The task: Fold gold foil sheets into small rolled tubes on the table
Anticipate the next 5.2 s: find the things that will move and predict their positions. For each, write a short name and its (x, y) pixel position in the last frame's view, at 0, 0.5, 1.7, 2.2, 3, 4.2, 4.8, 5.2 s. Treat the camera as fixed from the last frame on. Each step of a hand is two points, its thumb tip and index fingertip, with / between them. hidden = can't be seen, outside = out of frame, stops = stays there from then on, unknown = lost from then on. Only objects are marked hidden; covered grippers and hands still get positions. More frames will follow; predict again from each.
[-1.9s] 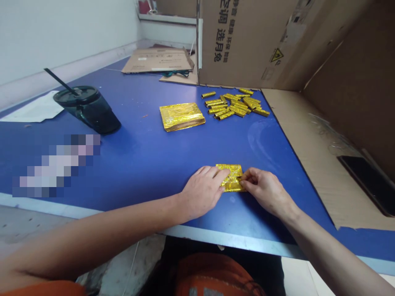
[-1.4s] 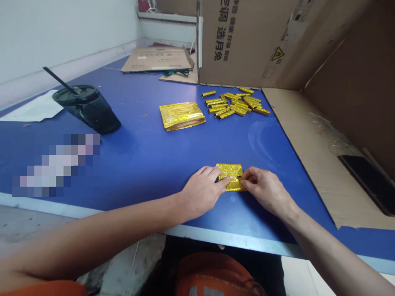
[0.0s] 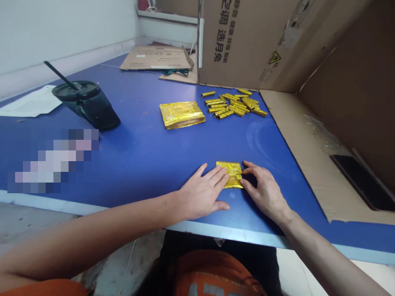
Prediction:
right hand: (243, 180)/(242, 174) (241, 178)/(241, 180) (232, 214)/(229, 185) (239, 214)/(237, 186) (246, 192)/(242, 178) (245, 187)/(246, 173) (245, 185)/(233, 174) (245, 192)/(234, 175)

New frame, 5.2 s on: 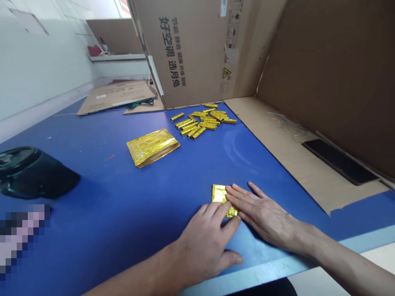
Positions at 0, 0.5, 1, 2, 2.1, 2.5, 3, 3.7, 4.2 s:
gold foil sheet: (223, 199) (224, 199) (229, 197) (230, 198) (230, 197) (229, 197) (229, 199) (227, 199) (231, 203)
left hand: (244, 265)/(241, 220) (246, 254)/(243, 211) (253, 249)/(244, 209) (262, 283)/(250, 212) (263, 283)/(251, 212) (268, 289)/(246, 210) (269, 289)/(246, 211) (272, 289)/(254, 206) (270, 286)/(252, 225)
right hand: (241, 214)/(224, 197) (241, 215)/(225, 191) (246, 214)/(228, 185) (248, 211)/(233, 184) (248, 210)/(233, 184) (249, 208)/(234, 183) (247, 205)/(234, 180) (240, 228)/(216, 197) (248, 194)/(218, 184)

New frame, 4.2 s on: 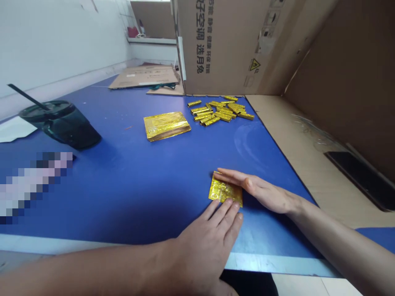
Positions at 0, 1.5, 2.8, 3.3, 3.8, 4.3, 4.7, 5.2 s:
left hand: (247, 275)/(243, 217) (243, 279)/(237, 205) (220, 207)/(225, 202) (220, 204)/(224, 203) (222, 203)/(225, 200) (218, 203)/(221, 200) (220, 202)/(219, 201) (217, 193)/(218, 194)
right hand: (245, 181)/(218, 170) (238, 145)/(215, 158) (240, 206)/(234, 203) (237, 207)/(234, 214) (237, 207)/(231, 208) (236, 196)/(230, 201) (237, 199)/(229, 204) (242, 196)/(227, 201)

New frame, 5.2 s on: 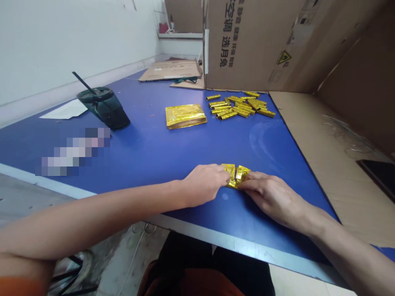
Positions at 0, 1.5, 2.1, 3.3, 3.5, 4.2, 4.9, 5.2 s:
left hand: (224, 182)/(225, 184) (224, 181)/(223, 178) (223, 182)/(245, 175) (225, 186)/(238, 187) (230, 195)/(239, 186) (226, 181)/(232, 174) (224, 166)/(226, 169) (222, 164)/(224, 168)
right hand: (248, 188)/(232, 191) (250, 185)/(246, 191) (249, 192)/(238, 198) (248, 188)/(240, 193) (248, 189)/(241, 192) (250, 175)/(241, 178) (246, 175)/(238, 181) (246, 172)/(243, 174)

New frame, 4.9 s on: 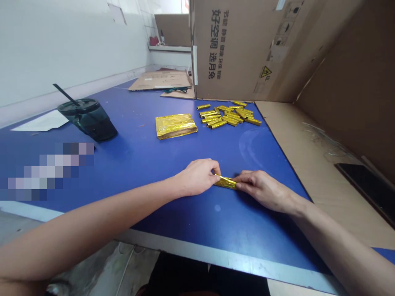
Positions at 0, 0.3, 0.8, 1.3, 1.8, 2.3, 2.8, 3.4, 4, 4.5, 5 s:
gold foil sheet: (225, 182) (225, 181) (227, 183) (225, 184) (225, 188) (227, 190) (227, 182) (231, 182) (238, 191) (246, 178) (245, 185)
left hand: (217, 176)/(218, 179) (214, 174)/(216, 177) (223, 177)/(219, 172) (226, 177)/(224, 177) (230, 180)/(226, 179) (228, 179)/(229, 182) (233, 171)/(231, 174) (236, 170)/(240, 167) (246, 176)/(250, 175) (246, 169)/(246, 169) (241, 177)/(248, 185)
right hand: (238, 184)/(231, 190) (238, 181)/(235, 183) (237, 181)/(236, 184) (237, 181)/(231, 181) (238, 183)/(232, 177) (241, 185)/(237, 185) (243, 179)/(240, 182) (246, 179)/(244, 179) (246, 178)/(246, 173) (263, 177)/(267, 178) (261, 181)/(262, 180)

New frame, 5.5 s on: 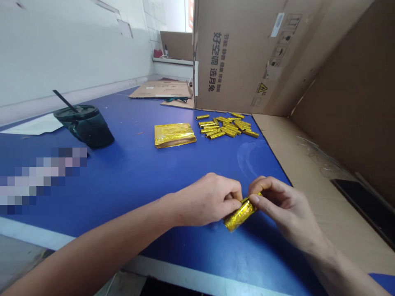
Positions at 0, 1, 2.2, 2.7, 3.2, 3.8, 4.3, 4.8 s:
gold foil sheet: (241, 213) (245, 222) (232, 196) (227, 198) (225, 199) (227, 199) (227, 199) (227, 196)
left hand: (237, 202)/(239, 210) (244, 205)/(242, 213) (226, 198)/(221, 199) (221, 205)/(218, 206) (219, 200)/(221, 193) (219, 194)/(222, 194) (219, 197)/(222, 193) (219, 207)/(221, 199)
right hand: (251, 196)/(254, 200) (247, 193)/(252, 199) (241, 197)/(234, 201) (240, 203)/(237, 208) (238, 208)/(238, 212) (238, 207)/(240, 213) (240, 208)/(236, 207) (239, 206)/(236, 208)

